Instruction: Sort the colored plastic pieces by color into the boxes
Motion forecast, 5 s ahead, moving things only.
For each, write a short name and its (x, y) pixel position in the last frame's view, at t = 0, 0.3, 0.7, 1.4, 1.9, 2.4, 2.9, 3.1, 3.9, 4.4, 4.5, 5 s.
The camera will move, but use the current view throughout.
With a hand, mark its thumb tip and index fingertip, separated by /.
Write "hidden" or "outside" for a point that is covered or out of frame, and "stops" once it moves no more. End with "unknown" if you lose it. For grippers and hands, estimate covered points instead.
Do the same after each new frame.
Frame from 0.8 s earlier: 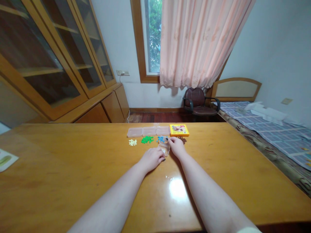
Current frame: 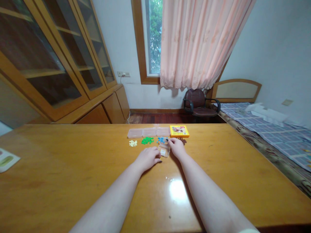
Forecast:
left hand: (160, 161)/(159, 158) (160, 159)/(159, 158) (160, 154)/(160, 155) (157, 156)/(153, 153) (156, 155)/(154, 154) (155, 155)/(153, 154) (154, 152)/(152, 151) (158, 147)/(157, 146) (155, 156)/(153, 153) (154, 151)/(153, 152) (155, 149)/(155, 150) (159, 159)/(156, 137)

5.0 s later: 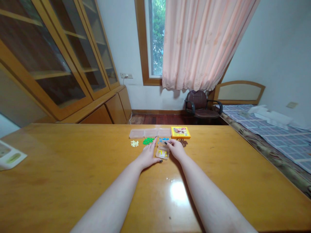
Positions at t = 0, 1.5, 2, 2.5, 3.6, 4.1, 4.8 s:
small clear plastic box: (163, 152) hidden (114, 143) hidden (118, 133) stops
larger clear hinged plastic box: (137, 133) (137, 133) (137, 133) (137, 133) (162, 148) (159, 153) (160, 147)
left hand: (160, 159)/(157, 138) (166, 166)/(165, 151) (118, 151)/(117, 141) (131, 136)/(130, 128) (158, 151)/(160, 142) (158, 161)/(159, 143) (156, 150)/(154, 138)
right hand: (167, 143)/(165, 144) (170, 143)/(168, 143) (170, 143)/(168, 144) (170, 143)/(168, 145) (173, 140)/(171, 139) (170, 142)/(168, 142) (161, 153)/(163, 138)

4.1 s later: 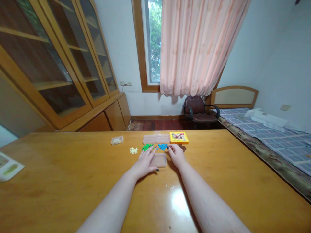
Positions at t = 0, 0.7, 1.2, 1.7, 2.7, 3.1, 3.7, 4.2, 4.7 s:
larger clear hinged plastic box: (158, 160) (159, 153) (160, 152) (161, 154) (164, 157) (163, 161) (164, 158) (168, 156) (171, 156)
pile of pale yellow plastic pieces: (134, 150) (134, 150) (134, 150) (134, 150) (134, 150) (140, 155) (149, 161) (157, 167) (155, 168)
left hand: (157, 168)/(158, 149) (155, 157)/(153, 144) (157, 154)/(155, 146) (160, 156)/(156, 148) (155, 163)/(155, 164) (144, 149)/(146, 144) (144, 157)/(138, 149) (161, 174)/(157, 158) (150, 166)/(148, 155)
right hand: (168, 148)/(166, 148) (160, 159)/(162, 144) (162, 154)/(165, 145) (164, 151)/(167, 144) unknown

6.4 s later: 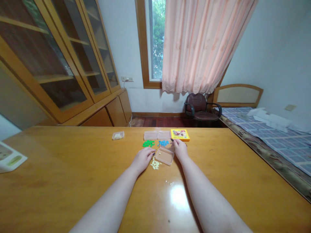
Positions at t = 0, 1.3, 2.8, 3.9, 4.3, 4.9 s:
left hand: (153, 155)/(157, 153) (151, 157)/(151, 159) (154, 153)/(157, 148) (146, 152)/(146, 153) (156, 154)/(158, 153) (162, 164)/(160, 164)

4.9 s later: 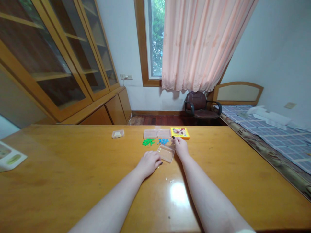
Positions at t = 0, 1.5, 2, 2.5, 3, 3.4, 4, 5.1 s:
left hand: (162, 162)/(160, 162) (150, 155)/(151, 156) (149, 159)/(152, 159) (149, 159)/(150, 160) (153, 158)/(153, 156) (147, 166)/(148, 165) (145, 161)/(145, 162) (151, 165)/(151, 163)

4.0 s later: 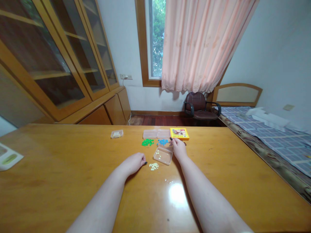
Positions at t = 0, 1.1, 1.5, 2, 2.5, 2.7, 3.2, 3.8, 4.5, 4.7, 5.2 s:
left hand: (144, 161)/(144, 163) (149, 166)/(150, 164) (149, 162)/(149, 162) (149, 163)/(149, 162) (154, 156)/(155, 152) (151, 162)/(153, 161) (151, 163)/(151, 164) (152, 155)/(154, 155) (153, 166)/(154, 166) (152, 164)/(153, 165) (153, 162)/(153, 163)
right hand: (172, 139)/(170, 144) (172, 139)/(169, 143) (171, 139)/(169, 143) (172, 139)/(169, 144) (171, 139)/(170, 145) (172, 139)/(169, 143) (166, 147)/(166, 145) (165, 144)/(164, 141) (166, 143)/(163, 144) stops

